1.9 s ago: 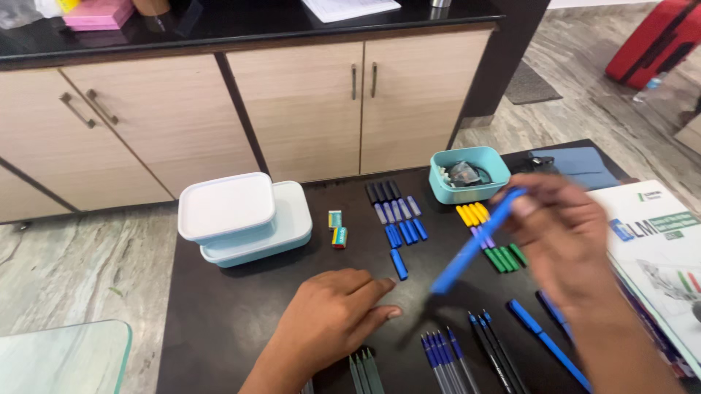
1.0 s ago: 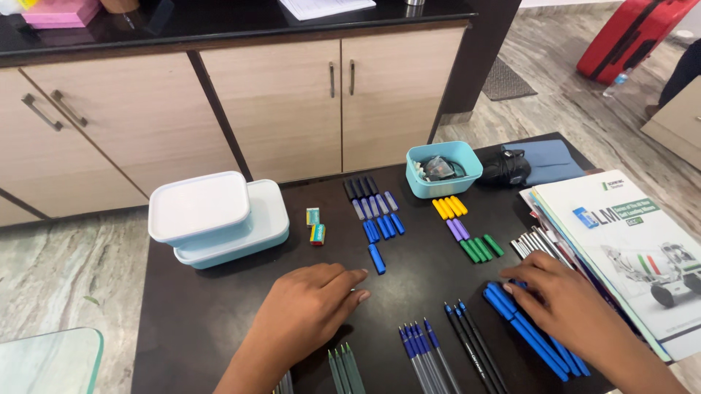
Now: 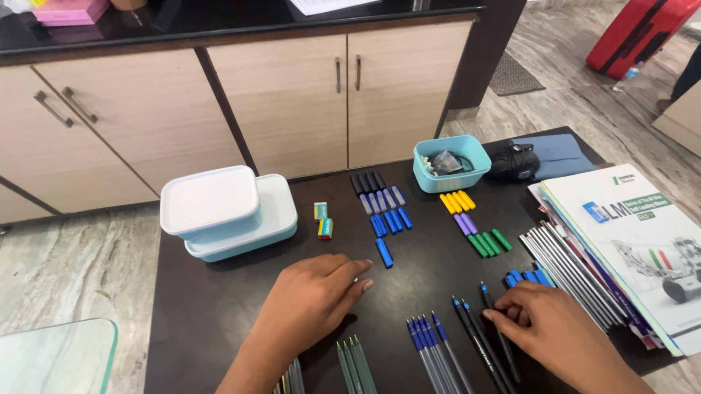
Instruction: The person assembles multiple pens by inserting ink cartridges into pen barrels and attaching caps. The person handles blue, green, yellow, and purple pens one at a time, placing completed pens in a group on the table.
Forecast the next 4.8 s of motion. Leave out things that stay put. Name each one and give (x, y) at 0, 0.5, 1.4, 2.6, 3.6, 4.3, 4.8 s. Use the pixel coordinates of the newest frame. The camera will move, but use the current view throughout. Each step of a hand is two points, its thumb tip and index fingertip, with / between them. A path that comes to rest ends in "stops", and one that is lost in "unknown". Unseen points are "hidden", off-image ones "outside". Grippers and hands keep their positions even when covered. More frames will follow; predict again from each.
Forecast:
black pen: (501, 332) (407, 240) (303, 224) (347, 252) (361, 254) (395, 269) (520, 329)
black pen cap: (379, 180) (379, 180) (383, 177) (405, 230) (384, 242) (411, 248) (490, 286)
left hand: (369, 283)/(363, 270) (361, 271)/(359, 236) (301, 238)/(296, 227) (342, 258)/(341, 248) (352, 261)/(350, 247) (390, 298)/(381, 268) (430, 332)/(428, 317)
right hand: (485, 317)/(499, 311) (427, 243)/(422, 230) (390, 185)/(379, 169) (417, 238)/(424, 228) (404, 250)/(400, 241) (425, 251)/(421, 235) (480, 286)/(481, 272)

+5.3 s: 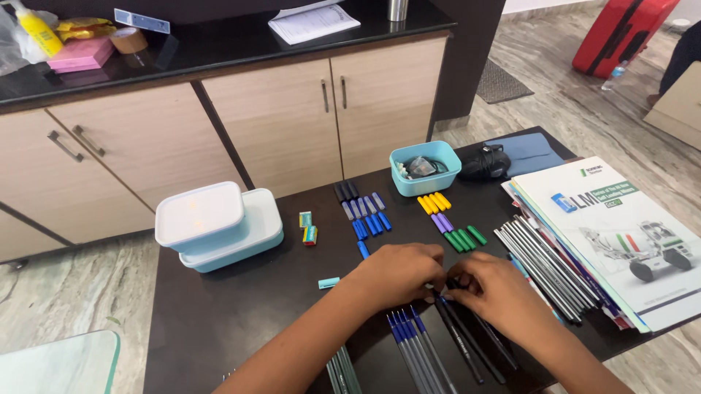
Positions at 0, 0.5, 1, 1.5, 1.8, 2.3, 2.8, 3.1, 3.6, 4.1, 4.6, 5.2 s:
black pen: (469, 336) (413, 284) (269, 227) (282, 233) (280, 240) (293, 243) (298, 242) (298, 243) (308, 242) (311, 250) (444, 222) (474, 321)
black pen cap: (353, 189) (353, 189) (353, 189) (351, 187) (348, 187) (354, 210) (354, 224) (355, 224) (345, 232) (339, 245) (443, 191) (455, 287)
left hand: (428, 302)/(436, 294) (406, 282)/(403, 273) (288, 215)/(285, 214) (298, 238)/(293, 227) (298, 239)/(296, 229) (307, 250)/(305, 230) (310, 253)/(312, 232) (311, 253)/(313, 228) (318, 254)/(315, 227) (324, 262)/(322, 231) (295, 236)/(299, 216) (288, 230)/(294, 214)
right hand: (443, 297)/(450, 277) (449, 292)/(454, 281) (364, 183)/(367, 177) (350, 190)/(350, 178) (351, 192)/(349, 173) (359, 219)/(355, 204) (365, 231)/(360, 217) (368, 229)/(362, 218) (360, 238)/(353, 227) (356, 250)/(349, 239) (447, 187)/(441, 173) (446, 285)/(447, 272)

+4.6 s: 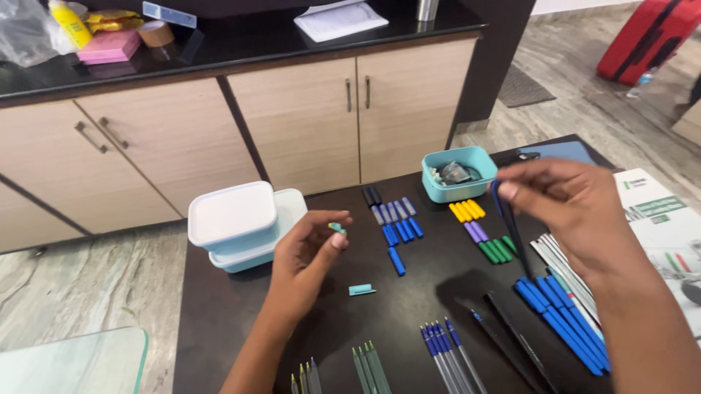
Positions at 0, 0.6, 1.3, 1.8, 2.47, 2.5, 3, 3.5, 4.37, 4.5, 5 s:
black pen: (513, 232) (534, 337) (526, 333) stops
black pen: (503, 350) (503, 350) (503, 350) (486, 308) (327, 219) (326, 219) (326, 221) (354, 240) (384, 251) (383, 254) (386, 258)
black pen cap: (501, 197) (502, 297) hidden hidden (502, 297) stops
black pen cap: (375, 195) (375, 195) (375, 195) (375, 195) (377, 188) (375, 186) (379, 177) (408, 214) (409, 241) (408, 244) (410, 250)
left hand: (341, 239)/(345, 217) (333, 232)/(337, 215) (331, 231)/(336, 217) (338, 235)/(346, 222) (331, 225)/(330, 224) (331, 225)/(330, 224) (331, 228)/(328, 228) (358, 250)/(354, 241) (381, 259)/(379, 253) (382, 259)/(379, 257) (384, 264)/(376, 266)
right hand: (505, 193)/(498, 177) (492, 294)/(491, 280) (485, 307)/(502, 304) (456, 294)/(466, 293) (378, 193)/(371, 179) (377, 195)/(369, 181) (380, 184)/(377, 170) (425, 215)/(419, 202) (427, 242)/(421, 229) (425, 249)/(418, 234) (423, 259)/(414, 243)

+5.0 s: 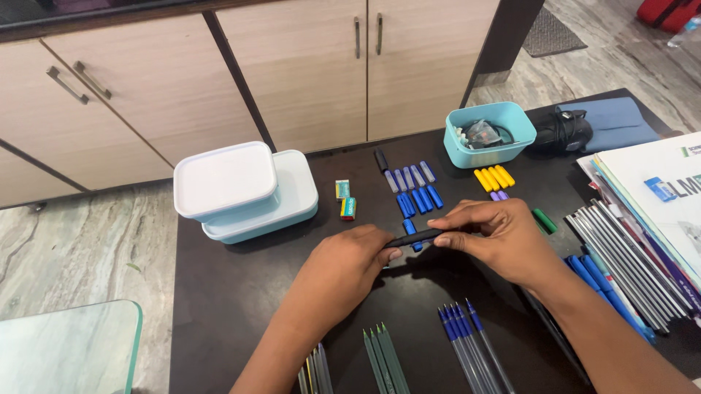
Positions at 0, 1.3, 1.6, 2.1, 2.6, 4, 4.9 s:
black pen: (399, 242) (565, 329) (563, 326) hidden hidden hidden hidden
black pen cap: (427, 234) (538, 281) stops
clear pen with blue grip: (490, 347) (490, 347) (490, 347) (487, 350) (473, 300) (364, 216) (395, 234)
translucent blue pen cap: (427, 172) (427, 172) (427, 172) (427, 172) (427, 172) (449, 199) (431, 225)
left hand: (397, 251)/(386, 251) (406, 267)/(402, 254) (403, 267)/(399, 253) (399, 267)/(395, 255) (411, 269)/(411, 254) (359, 229)/(358, 217) (383, 247)/(385, 233)
right hand: (441, 244)/(431, 225) (523, 268)/(538, 265) (518, 272)/(534, 265) (483, 352)/(511, 350) (463, 292)/(474, 294) (463, 205)/(461, 187) (450, 231)/(445, 212)

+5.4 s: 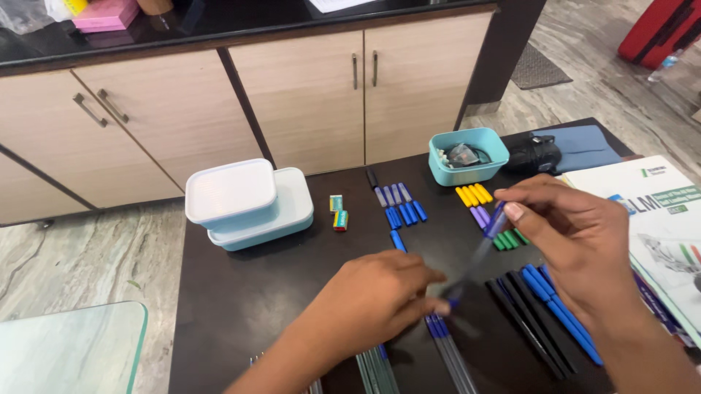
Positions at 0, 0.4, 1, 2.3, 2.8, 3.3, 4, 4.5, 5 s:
clear pen with blue grip: (476, 258) (495, 345) hidden (478, 335) stops
clear pen with blue grip: (389, 370) (389, 370) (410, 370) (332, 231) (332, 233) (356, 250) (362, 257) (366, 260) (395, 274)
translucent blue pen cap: (496, 220) (481, 254) (462, 299) stops
translucent blue pen cap: (404, 193) (404, 193) (404, 193) (410, 190) (413, 186) (420, 212) (403, 237) (394, 246) (414, 241)
left hand: (439, 310)/(435, 284) (398, 300)/(391, 289) (344, 240)/(338, 235) (330, 243)/(325, 235) (328, 246)/(325, 240) (351, 258)/(348, 254) (358, 262)/(351, 258) (361, 267)/(353, 263) (398, 291)/(388, 279)
right hand: (511, 213)/(502, 197) (457, 298)/(453, 285) (436, 373)/(420, 360) (411, 192)/(406, 185) (412, 192)/(408, 168) (432, 216)/(428, 201) (422, 232)/(408, 221) (415, 244)/(406, 236) (427, 242)/(421, 220)

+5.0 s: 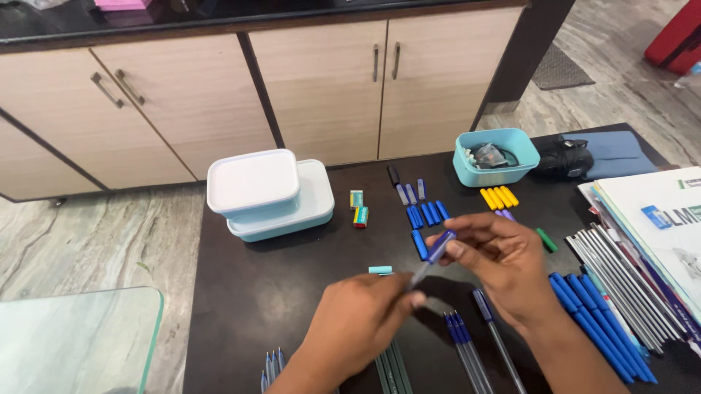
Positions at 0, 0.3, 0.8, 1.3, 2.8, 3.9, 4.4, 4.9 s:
clear pen with blue grip: (416, 279) (512, 287) (512, 350) (510, 358) hidden (507, 348) stops
clear pen with blue grip: (462, 356) (462, 356) (462, 356) (462, 356) (447, 344) (372, 210) (386, 224) (395, 225)
translucent blue pen cap: (440, 246) (496, 250) (490, 308) (487, 311) hidden (490, 315) stops
translucent blue pen cap: (421, 189) (421, 189) (421, 189) (421, 189) (421, 189) (421, 183) (448, 201) (428, 218)
left hand: (423, 299)/(411, 285) (420, 313)/(402, 284) (416, 309)/(395, 287) (412, 306)/(392, 285) (409, 200)/(412, 183) (363, 213)/(368, 217) (378, 227)/(377, 224) (388, 228)/(386, 227)
right hand: (452, 247)/(447, 224) (492, 243)/(482, 229) (471, 294)/(475, 282) (467, 321)/(473, 296) (436, 328)/(444, 326) (417, 189)/(419, 176) (464, 202)/(467, 191) (448, 216)/(447, 204)

